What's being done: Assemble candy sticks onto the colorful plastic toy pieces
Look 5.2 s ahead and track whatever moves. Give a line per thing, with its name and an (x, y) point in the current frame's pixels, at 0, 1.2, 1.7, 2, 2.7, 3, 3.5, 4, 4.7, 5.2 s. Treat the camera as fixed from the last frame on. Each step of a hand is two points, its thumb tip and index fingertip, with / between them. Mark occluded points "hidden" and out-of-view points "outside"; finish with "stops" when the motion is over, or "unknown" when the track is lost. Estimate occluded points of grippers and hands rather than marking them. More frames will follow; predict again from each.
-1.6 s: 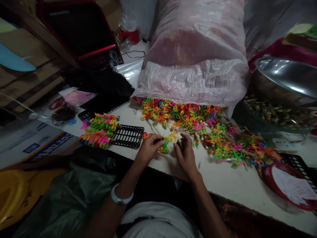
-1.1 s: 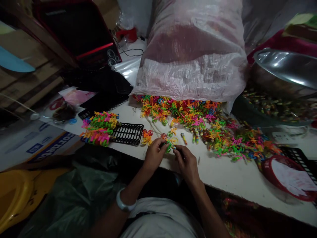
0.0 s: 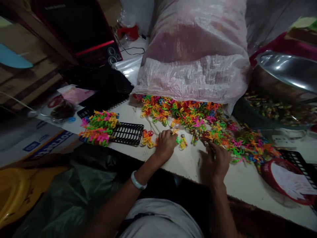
green and yellow toy bicycle: (176, 138) (173, 153) (176, 154) (175, 154) (177, 154) (178, 153) (179, 152) (179, 155) (168, 139) (90, 121)
left hand: (176, 143)/(177, 136) (170, 142)/(172, 141) (178, 156)/(179, 156) (174, 150)/(174, 151) (174, 153)/(176, 153) (173, 152)/(175, 153) (174, 153)/(176, 152) (178, 153)/(178, 154) (166, 143)/(169, 134) (92, 119)/(91, 116)
right hand: (207, 148)/(208, 143) (180, 157)/(180, 156) (185, 154)/(181, 148) (181, 161)/(180, 158) (180, 160)/(178, 157) (181, 160)/(181, 157) (182, 161)/(181, 157) (184, 159)/(184, 158) (172, 142)/(171, 138) (187, 151)/(188, 143)

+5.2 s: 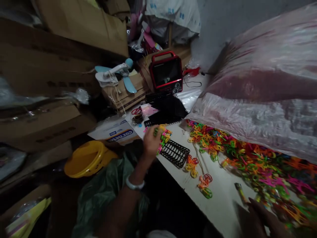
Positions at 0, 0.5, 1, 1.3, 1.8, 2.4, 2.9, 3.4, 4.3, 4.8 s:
green and yellow toy bicycle: (157, 132) (151, 129) (146, 127) stops
orange toy bicycle with red and green wheels: (205, 185) (205, 185) (212, 186) (210, 189) (222, 194) (226, 199) (228, 210) (226, 204) hidden hidden
orange toy bicycle with red and yellow wheels: (194, 167) (194, 167) (194, 167) (194, 167) (194, 167) (194, 167) (194, 167) (194, 167) (215, 175) (210, 176)
yellow-orange toy bicycle with a red wheel: (189, 164) (189, 164) (189, 164) (189, 164) (189, 164) (189, 164) (189, 164) (189, 164) (209, 169) (207, 171)
wrapped candy stick: (241, 194) (241, 194) (235, 191) (219, 185) (229, 204) (230, 205) (232, 216) (230, 213) hidden hidden
right hand: (245, 209)/(247, 199) (243, 197)/(244, 191) (234, 191)/(234, 186) (219, 188)/(216, 183) (231, 210)/(227, 198) (233, 215)/(227, 200) (235, 218)/(229, 209) (234, 216)/(227, 205) (257, 200)/(259, 185) (256, 204)/(252, 195)

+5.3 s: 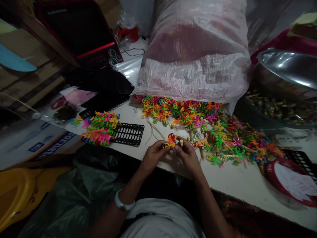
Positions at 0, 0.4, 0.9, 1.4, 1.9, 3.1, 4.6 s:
orange toy bicycle with red and yellow wheels: (171, 140) (171, 143) (170, 143) (170, 142) (170, 144) (169, 149) hidden
yellow-orange toy bicycle with a red wheel: (168, 143) (168, 150) (166, 152) (171, 152) (182, 153) (163, 131) (162, 132)
wrapped candy stick: (181, 142) (184, 144) (179, 146) hidden hidden (178, 150) hidden
left hand: (170, 148)/(171, 145) (166, 148)/(167, 145) (163, 147)/(166, 146) (166, 147)/(167, 144) (164, 150)/(170, 146) (171, 152)/(171, 153) (159, 132)/(158, 127)
right hand: (175, 146)/(175, 138) (177, 148)/(175, 145) (176, 149)/(172, 148) (176, 150)/(177, 159) (183, 148)/(181, 153) (172, 151)/(172, 151) (210, 146)/(213, 140)

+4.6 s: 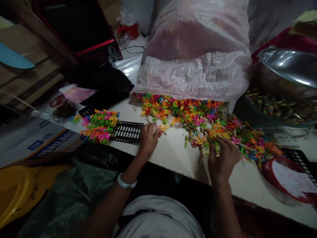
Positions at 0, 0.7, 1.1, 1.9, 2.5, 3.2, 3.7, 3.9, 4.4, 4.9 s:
yellow-orange toy bicycle with a red wheel: (161, 130) (167, 147) (167, 148) hidden hidden hidden hidden hidden hidden hidden
orange toy bicycle with green wheels: hidden hidden hidden hidden hidden hidden (165, 141) (171, 142) (167, 148) (170, 146)
wrapped candy stick: hidden hidden hidden hidden hidden hidden (172, 145) (180, 143) (171, 150) (172, 151)
left hand: (158, 129)/(158, 125) (165, 144)/(163, 144) (169, 147)/(169, 148) (170, 135)/(171, 129) (167, 137)/(168, 125) (155, 131)/(154, 126) (162, 135)/(161, 133) (171, 148)/(169, 144) (167, 145)/(166, 145) (166, 146)/(168, 147)
right hand: (209, 144)/(212, 138) (175, 150)/(174, 146) (176, 153)/(172, 148) (212, 148)/(214, 140) (177, 134)/(175, 123) (173, 138)/(170, 135) (168, 146)/(167, 143) (172, 143)/(172, 145) (173, 154)/(170, 149) (174, 153)/(170, 151)

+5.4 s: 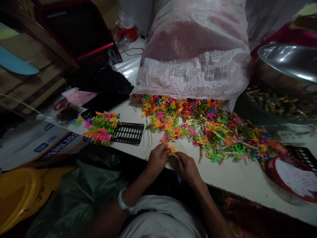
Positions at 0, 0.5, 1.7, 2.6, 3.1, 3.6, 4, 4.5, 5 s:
pink toy bicycle with a yellow wheel: (165, 139) (165, 139) (165, 139) (163, 138) (161, 139) (169, 144) (170, 144) (172, 146) (176, 147)
wrapped candy stick: hidden hidden hidden hidden hidden (175, 145) (175, 145) (176, 147) (181, 149)
left hand: (168, 149)/(169, 152) (169, 150)/(169, 154) (169, 149)/(169, 153) (165, 138)/(162, 137) (163, 138)/(162, 141) (170, 143)/(170, 144) (169, 144)/(169, 146) (169, 145)/(172, 148) (172, 147)/(174, 146)
right hand: (175, 155)/(170, 155) (176, 155)/(172, 156) (174, 157)/(172, 159) (182, 140)/(183, 129) (196, 129)/(192, 126) (176, 147)/(174, 144) (177, 148)/(174, 145) (178, 148)/(174, 145) (184, 151)/(181, 149)

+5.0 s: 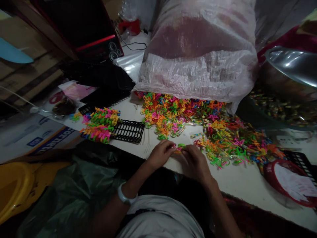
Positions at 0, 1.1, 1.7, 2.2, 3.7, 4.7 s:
pink toy bicycle with green wheels: hidden (174, 131) (176, 141) (179, 144) hidden hidden
wrapped candy stick: hidden (180, 137) (184, 146) (181, 148) hidden hidden
wrapped candy stick: hidden hidden hidden hidden (182, 137) (183, 146)
left hand: (174, 148)/(175, 147) (173, 134)/(171, 129) (175, 140)/(175, 135) (175, 145)/(178, 145) (176, 134)/(175, 132) (174, 143)/(175, 143)
right hand: (186, 152)/(183, 150) (182, 141)/(181, 137) (185, 150)/(185, 145) (182, 150)/(180, 147) (183, 140)/(181, 136) (184, 148)/(181, 142)

